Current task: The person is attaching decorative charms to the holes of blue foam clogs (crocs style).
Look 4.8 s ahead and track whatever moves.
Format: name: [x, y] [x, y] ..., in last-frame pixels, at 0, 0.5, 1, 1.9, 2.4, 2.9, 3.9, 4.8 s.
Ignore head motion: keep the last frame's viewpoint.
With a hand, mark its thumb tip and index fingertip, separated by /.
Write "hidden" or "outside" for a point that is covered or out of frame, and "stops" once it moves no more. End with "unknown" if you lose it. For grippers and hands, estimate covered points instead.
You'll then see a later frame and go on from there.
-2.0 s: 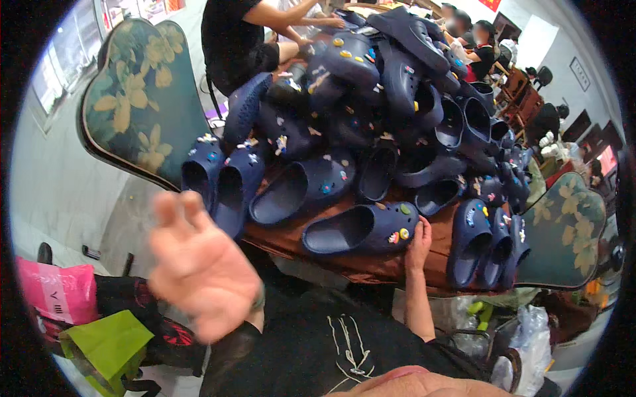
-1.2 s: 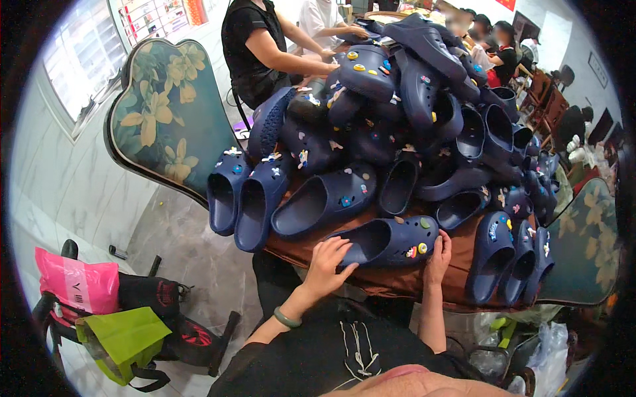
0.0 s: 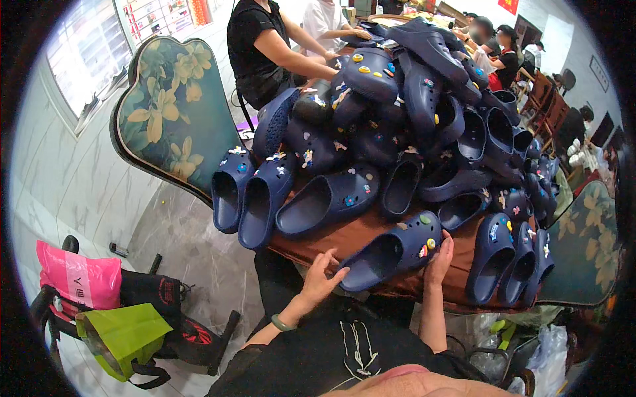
navy clog with green, yellow and red charms: [392, 252] [395, 255] [407, 245] [539, 219] [544, 253] stops
left hand: [347, 271]/[335, 250] [359, 284]/[356, 271] [358, 283]/[364, 259] [396, 266]/[399, 246] [395, 266]/[397, 250] [397, 265]/[399, 251] [430, 396]/[471, 388] [433, 387]/[470, 382]
right hand: [447, 238]/[441, 230] [443, 237]/[437, 230] [455, 261]/[445, 247] [528, 249]/[538, 244] [550, 274]/[551, 272] [511, 258]/[512, 255] [389, 232]/[396, 238] [388, 230]/[395, 235]

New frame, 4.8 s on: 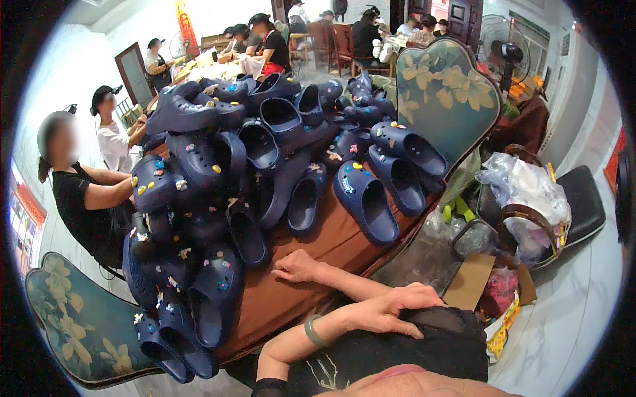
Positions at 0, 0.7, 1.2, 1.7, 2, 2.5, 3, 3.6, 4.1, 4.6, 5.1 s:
navy clog with blue flower and lollipop charms: [216, 293] [216, 293] [216, 293] [216, 293] [216, 293] [220, 295] [250, 316] [251, 325] [249, 316] [252, 311] [252, 312]
blue flower charm: [225, 284] [225, 284] [225, 284] [225, 284] [225, 284] [227, 296] [262, 318] [263, 320] [264, 316] stops
blue and pink lollipop charm: [228, 265] [228, 265] [228, 265] [228, 265] [228, 265] [230, 274] [267, 295] [265, 297] [269, 293] [280, 292] [278, 294]
round pale green charm: [220, 254] [220, 254] [220, 254] [220, 254] [220, 254] [222, 262] [259, 281] [258, 281] hidden hidden hidden
lavender heart charm: [207, 263] [207, 263] [207, 263] [207, 263] [207, 263] [208, 272] [242, 289] [241, 295] [243, 287] [251, 283] [252, 280]
left hand: [416, 344]/[447, 305] [456, 350]/[468, 326] [464, 352]/[475, 318] [438, 360]/[447, 318] [310, 308]/[305, 302] [219, 301]/[215, 298] [256, 322]/[250, 312] [261, 320]/[258, 309] [264, 318]/[255, 303] [264, 313]/[262, 306] [261, 312]/[262, 308]
right hand: [274, 272]/[283, 270] [273, 273]/[280, 270] [275, 269]/[284, 264] [275, 268]/[282, 261] [250, 291]/[255, 284] [245, 264]/[242, 260] [245, 253]/[239, 255] [258, 283]/[244, 277] [253, 252]/[246, 250] [259, 289]/[243, 279] [254, 280]/[250, 276]

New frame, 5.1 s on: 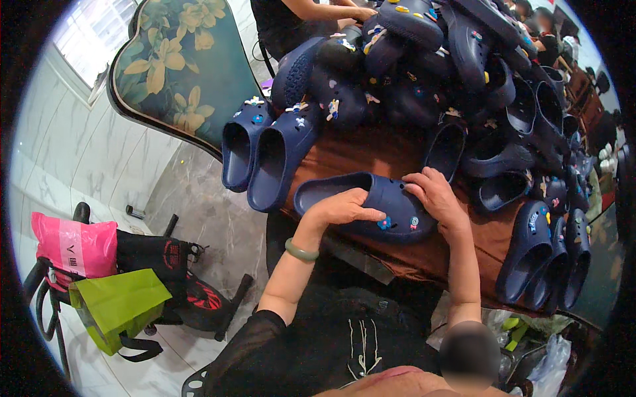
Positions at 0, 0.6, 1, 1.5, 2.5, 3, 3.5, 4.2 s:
left hand: [384, 218]/[384, 214] [380, 210]/[380, 200] [385, 215]/[374, 199] [389, 229]/[382, 214] [388, 221]/[364, 209] [386, 222]/[376, 209] [383, 223]/[382, 204] [387, 221]/[382, 204]
right hand: [408, 187]/[408, 179] [454, 156]/[445, 163] [407, 236]/[421, 211] [413, 224]/[427, 215] [418, 194]/[427, 198] [417, 193]/[426, 198] [469, 210]/[473, 208] [438, 225]/[444, 215]

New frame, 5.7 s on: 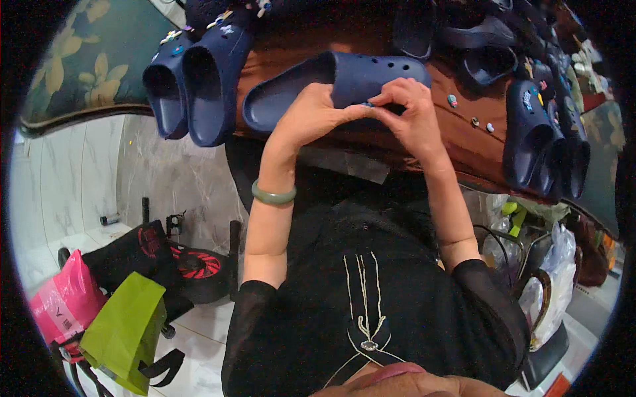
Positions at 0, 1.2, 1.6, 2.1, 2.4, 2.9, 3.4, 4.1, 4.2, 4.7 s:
blue and pink lollipop charm: [452, 100] hidden [379, 59] stops
round pale green charm: [475, 122] [475, 122] [475, 122] [475, 122] [475, 122] [450, 105] [415, 86] [399, 92] [408, 96] [401, 98]
left hand: [365, 111]/[355, 109] [365, 118]/[360, 100] [366, 118]/[354, 108] [368, 115]/[355, 107] [363, 115]/[355, 102] [367, 113]/[360, 96] [366, 115]/[359, 97] [366, 113]/[355, 101] stops
right hand: [371, 111]/[376, 101] [443, 97]/[447, 89] [385, 66]/[384, 56] [391, 77]/[379, 66] [411, 91]/[409, 76] [462, 116]/[464, 110] [411, 101]/[413, 87] [408, 104]/[405, 92] [408, 103]/[410, 89] [404, 116]/[403, 96]

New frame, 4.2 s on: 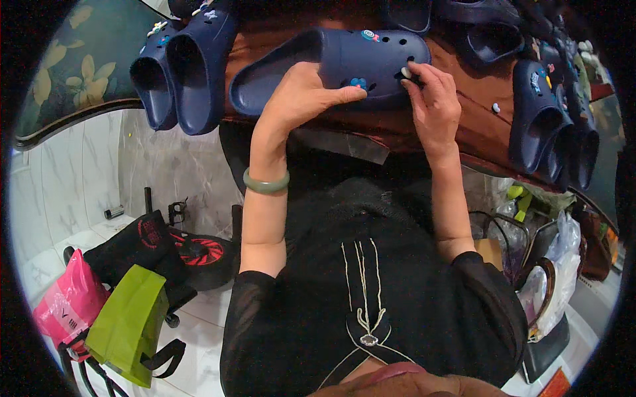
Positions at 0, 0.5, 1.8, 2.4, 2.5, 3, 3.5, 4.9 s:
navy clog with blue flower and lollipop charms: [331, 71] [330, 73] [332, 71] [331, 74] [327, 72] [340, 66] [456, 34] [568, 83]
blue flower charm: [358, 83] [359, 84] [355, 86] [357, 88] [355, 86] [352, 89] [453, 77] hidden
blue and pink lollipop charm: [370, 36] [370, 37] [368, 38] [369, 40] [368, 37] [364, 38] outside hidden
round pale green charm: [405, 72] [398, 75] [398, 76] [397, 77] [394, 74] [397, 74] [508, 47] hidden
lavender heart charm: [496, 107] [496, 107] [479, 95] [409, 60] [406, 58] [406, 59] [514, 21] hidden
left hand: [361, 92]/[351, 80] [362, 93]/[352, 80] [360, 94]/[353, 78] [358, 97]/[343, 87] [356, 95]/[344, 84] [350, 85]/[339, 80] [449, 84]/[427, 92] [465, 130]/[468, 105]
right hand: [407, 81]/[409, 66] [403, 95]/[401, 73] [479, 99]/[481, 92] [413, 72]/[412, 57] [415, 78]/[411, 55] [393, 79]/[402, 61] [385, 149]/[424, 101] [530, 82]/[537, 71]

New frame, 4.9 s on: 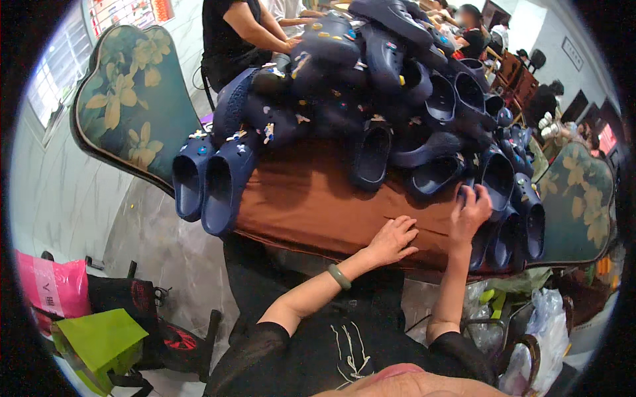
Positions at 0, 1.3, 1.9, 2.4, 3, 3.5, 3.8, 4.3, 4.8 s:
navy clog with yellow eye and fries charms: [329, 44] [325, 208] [320, 225] [317, 217] [324, 208] stops
left hand: [415, 250]/[416, 230] [293, 213]/[308, 198] [289, 236]/[293, 256] [326, 203]/[315, 211] [298, 385]/[303, 382] [277, 393]/[270, 387] outside/[265, 390] outside [272, 384]/[307, 386]
right hand: [463, 197]/[467, 186] [388, 231]/[383, 224] [382, 228]/[368, 217] [380, 218]/[382, 206] [380, 219]/[391, 199] [389, 218]/[394, 199] [387, 214]/[391, 197] [393, 216]/[398, 198] [376, 219]/[385, 198]

